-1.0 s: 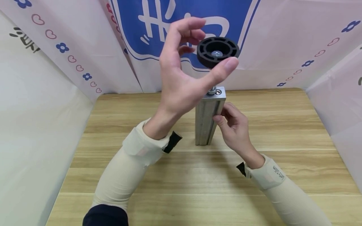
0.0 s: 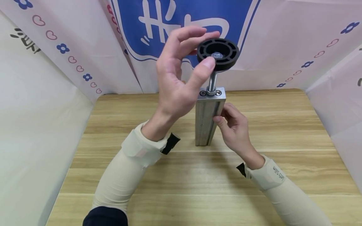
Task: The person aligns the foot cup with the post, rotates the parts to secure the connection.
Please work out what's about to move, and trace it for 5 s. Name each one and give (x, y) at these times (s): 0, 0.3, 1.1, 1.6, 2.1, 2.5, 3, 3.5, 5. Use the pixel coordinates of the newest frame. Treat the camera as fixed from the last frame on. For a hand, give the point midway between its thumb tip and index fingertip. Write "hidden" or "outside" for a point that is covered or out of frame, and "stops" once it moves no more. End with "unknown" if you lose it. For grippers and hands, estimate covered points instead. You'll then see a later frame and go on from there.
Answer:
left hand: (202, 47) (208, 45) (205, 53) (206, 50) (211, 48) (206, 51) (203, 49) (211, 47) (213, 50)

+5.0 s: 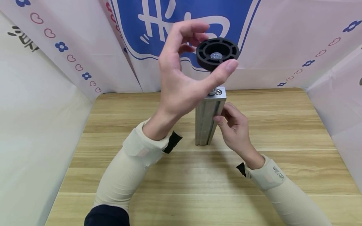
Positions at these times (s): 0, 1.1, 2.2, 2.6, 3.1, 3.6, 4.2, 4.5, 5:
left hand: (213, 48) (212, 48) (206, 45) (209, 44) (207, 44) (197, 41) (204, 43) (210, 45) (204, 48)

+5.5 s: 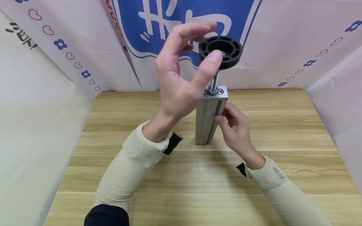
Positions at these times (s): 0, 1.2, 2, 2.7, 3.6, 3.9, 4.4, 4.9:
left hand: (207, 45) (200, 44) (215, 47) (194, 44) (210, 47) (204, 45) (200, 45) (214, 48)

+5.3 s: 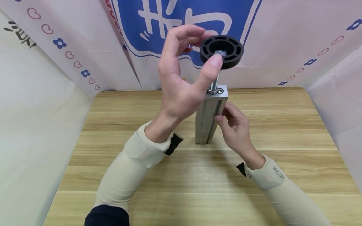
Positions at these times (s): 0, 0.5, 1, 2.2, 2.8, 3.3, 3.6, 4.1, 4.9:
left hand: (204, 47) (200, 43) (215, 46) (211, 46) (213, 48) (204, 47) (208, 48) (217, 48) (206, 46)

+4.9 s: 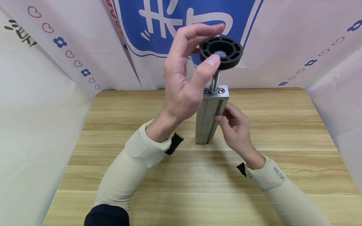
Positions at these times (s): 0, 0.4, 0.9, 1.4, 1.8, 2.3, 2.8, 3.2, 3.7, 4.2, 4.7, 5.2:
left hand: (208, 46) (216, 47) (214, 47) (206, 47) (213, 46) (211, 47) (205, 47) (214, 46) (211, 46) (207, 48) (207, 48) (215, 46)

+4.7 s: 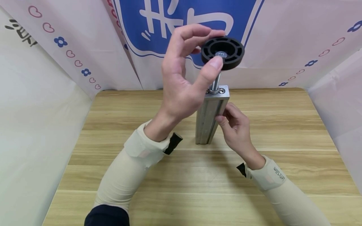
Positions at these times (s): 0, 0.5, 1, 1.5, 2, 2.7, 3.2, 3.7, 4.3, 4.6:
left hand: (208, 48) (216, 47) (210, 49) (209, 49) (208, 49) (196, 60) (192, 73) (190, 85) (193, 92) (196, 95)

